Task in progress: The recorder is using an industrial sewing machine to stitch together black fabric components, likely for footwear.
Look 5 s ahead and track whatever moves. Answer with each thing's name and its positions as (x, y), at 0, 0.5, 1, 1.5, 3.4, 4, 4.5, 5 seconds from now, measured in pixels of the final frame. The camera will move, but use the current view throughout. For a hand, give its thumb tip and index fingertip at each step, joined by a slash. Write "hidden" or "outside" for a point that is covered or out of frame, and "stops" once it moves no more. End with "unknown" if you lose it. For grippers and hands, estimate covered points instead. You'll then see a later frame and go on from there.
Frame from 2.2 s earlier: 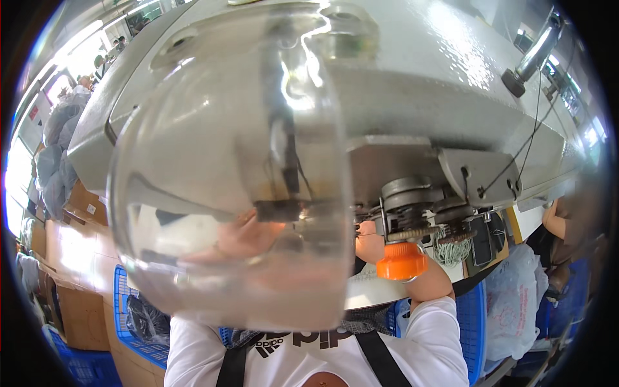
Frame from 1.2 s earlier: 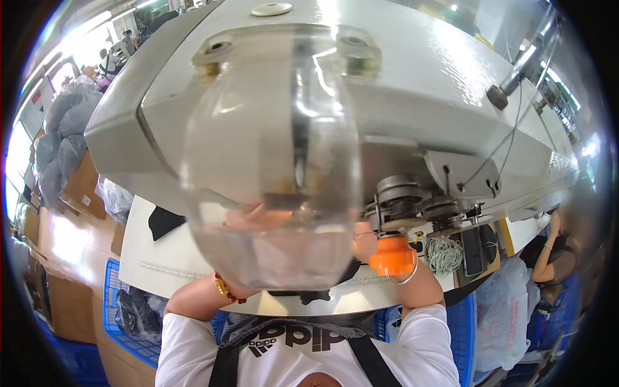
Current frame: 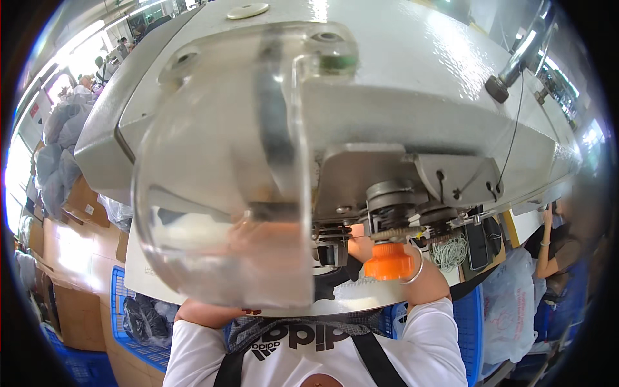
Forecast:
left hand: (287, 251)/(292, 240) (277, 240)/(283, 227) (274, 258)/(275, 249) (281, 254)/(283, 245) (268, 242)/(276, 233) (285, 262)/(296, 251) (276, 245)/(288, 239) (277, 241)/(277, 239)
right hand: (334, 241)/(324, 228) (320, 273)/(317, 254) (321, 263)/(314, 252) (317, 277)/(316, 259) (320, 258)/(314, 243) (331, 246)/(309, 238) (316, 251)/(315, 235) (315, 271)/(315, 252)

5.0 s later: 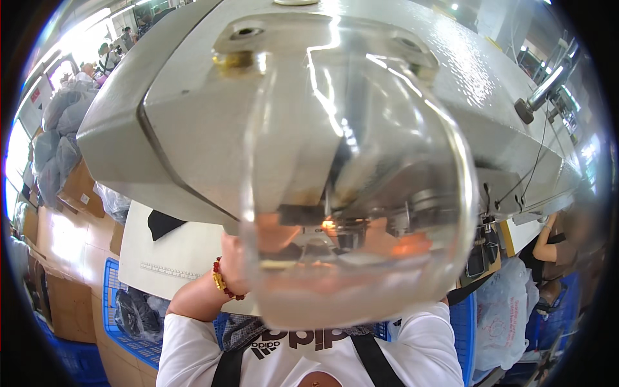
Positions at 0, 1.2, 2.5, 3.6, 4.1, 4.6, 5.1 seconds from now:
black fabric piece: hidden hidden (181, 210) (170, 222) stops
black fabric piece: hidden hidden (370, 294) (373, 256) (365, 259) (322, 253) (312, 236)
left hand: (282, 240)/(283, 238) (278, 235)/(276, 228) (159, 220)/(156, 213) (284, 280)/(286, 276) (285, 274)/(288, 266) (296, 261)/(299, 248) (289, 252)/(294, 238)
right hand: (323, 270)/(323, 251) (327, 258)/(325, 248) unknown

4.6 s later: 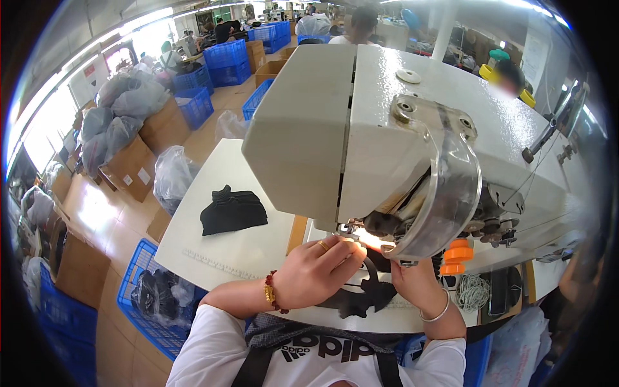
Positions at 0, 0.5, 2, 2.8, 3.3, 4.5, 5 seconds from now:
black fabric piece: (377, 258) (367, 248) hidden hidden hidden hidden hidden
left hand: (350, 266)/(357, 254) (344, 259)/(352, 247) (331, 258)/(341, 250) (328, 257)/(339, 246) (337, 255)/(344, 248) unknown
right hand: (392, 262)/(391, 259) (384, 263)/(384, 261) (380, 266)/(370, 255) (379, 267)/(377, 250) (383, 266)/(383, 251) (386, 260)/(379, 249) (367, 282)/(365, 263)

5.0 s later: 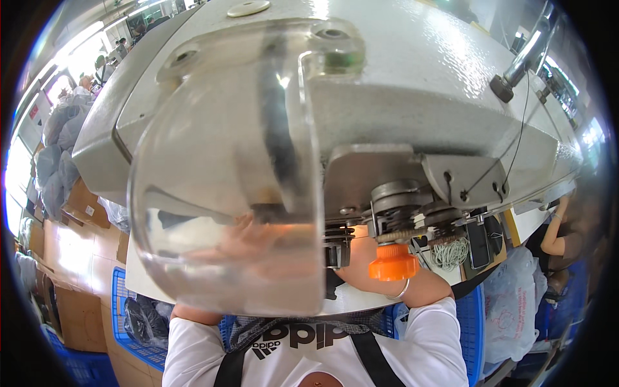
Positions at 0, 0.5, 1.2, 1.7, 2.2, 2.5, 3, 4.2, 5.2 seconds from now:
left hand: (287, 241)/(287, 229) (270, 255)/(270, 244) (282, 248)/(285, 241) (276, 248)/(279, 241) (284, 249)/(286, 241) (277, 247)/(279, 238) (291, 258)/(298, 245) (278, 234)/(287, 224) (276, 243)/(272, 229)
right hand: (320, 272)/(311, 252) (316, 270)/(313, 250) (319, 282)/(319, 260) (315, 274)/(319, 253) (312, 278)/(311, 257) (320, 264)/(314, 249) (328, 246)/(310, 235) (327, 256)/(314, 242) (321, 251)/(319, 243)

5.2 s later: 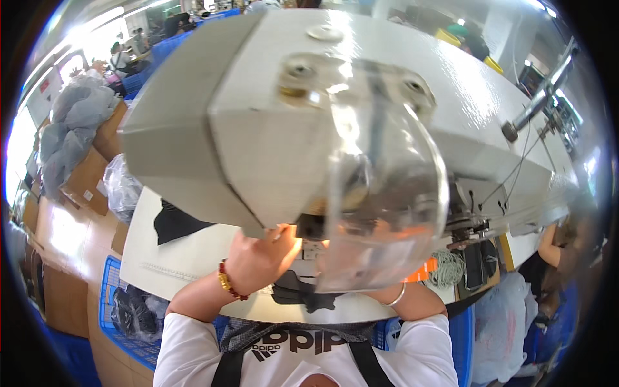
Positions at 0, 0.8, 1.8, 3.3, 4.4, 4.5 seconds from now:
black fabric piece: hidden hidden (189, 215) (178, 225) hidden hidden
black fabric piece: hidden (374, 267) (384, 266) (335, 246) hidden hidden
left hand: (292, 247)/(290, 233) (301, 206)/(307, 190) (168, 221)/(168, 222) (299, 285)/(307, 277) (285, 255)/(297, 245) (286, 254)/(298, 245)
right hand: (334, 259)/(333, 252) (382, 274)/(386, 259) (382, 276)/(390, 263) (346, 243)/(333, 234) (339, 257)/(334, 236) (339, 257)/(334, 237)

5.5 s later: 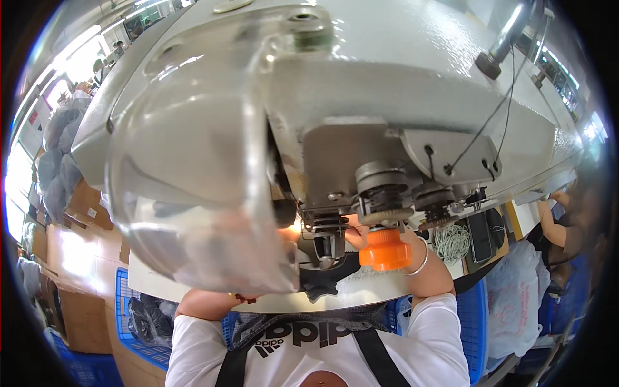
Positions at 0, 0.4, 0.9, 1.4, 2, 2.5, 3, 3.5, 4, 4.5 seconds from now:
left hand: (284, 239)/(289, 233) (284, 243)/(290, 236) (286, 245)/(295, 237) (284, 240)/(283, 227) (283, 252)/(290, 243) (282, 236)/(286, 227) (275, 246)/(277, 235) (280, 240)/(284, 229) (267, 247)/(273, 238) (280, 248)/(285, 241)
right hand: (338, 231)/(337, 223) (340, 227)/(347, 225) (337, 241)/(322, 223) (322, 261)/(325, 250) (322, 266)/(330, 255) (320, 254)/(320, 242) (321, 261)/(317, 238) (318, 254)/(311, 238) (333, 240)/(313, 227) (328, 241)/(310, 228)

